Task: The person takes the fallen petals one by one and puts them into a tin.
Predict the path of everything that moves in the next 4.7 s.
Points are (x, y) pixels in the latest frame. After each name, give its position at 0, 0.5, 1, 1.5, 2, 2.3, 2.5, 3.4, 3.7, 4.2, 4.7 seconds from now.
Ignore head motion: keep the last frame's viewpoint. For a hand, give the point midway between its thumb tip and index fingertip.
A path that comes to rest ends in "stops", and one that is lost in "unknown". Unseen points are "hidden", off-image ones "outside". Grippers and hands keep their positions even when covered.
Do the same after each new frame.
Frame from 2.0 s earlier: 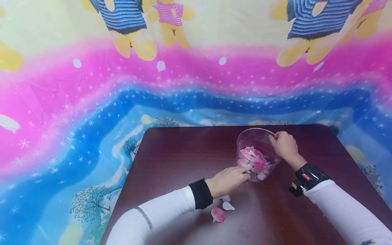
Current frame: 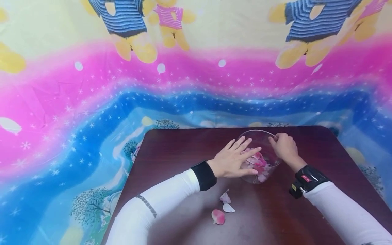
pale pink petal: (225, 197) (225, 197) (225, 197) (225, 197) (228, 201) (225, 202) (225, 195) (233, 163) (242, 153) hidden hidden

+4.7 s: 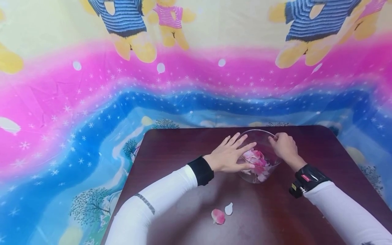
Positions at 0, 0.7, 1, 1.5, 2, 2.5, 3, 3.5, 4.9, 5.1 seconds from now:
bright pink petal: (218, 216) (218, 216) (218, 216) (218, 216) (219, 219) (219, 221) (221, 212) (225, 194) (253, 148) hidden
left hand: (255, 155) (237, 164) unknown

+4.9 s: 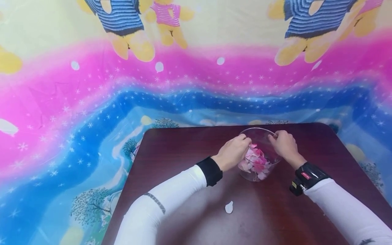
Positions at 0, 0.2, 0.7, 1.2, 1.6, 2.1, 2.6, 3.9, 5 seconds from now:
white petal: (229, 208) (229, 208) (229, 208) (229, 208) (229, 208) (229, 208) (230, 204) hidden (248, 150)
left hand: (252, 147) (261, 152) unknown

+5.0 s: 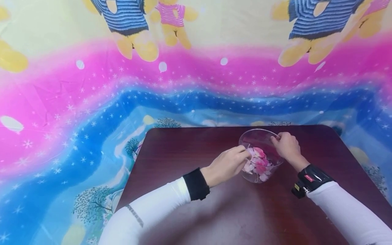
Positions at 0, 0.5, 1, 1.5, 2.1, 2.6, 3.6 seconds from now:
left hand: (250, 160) (256, 148) unknown

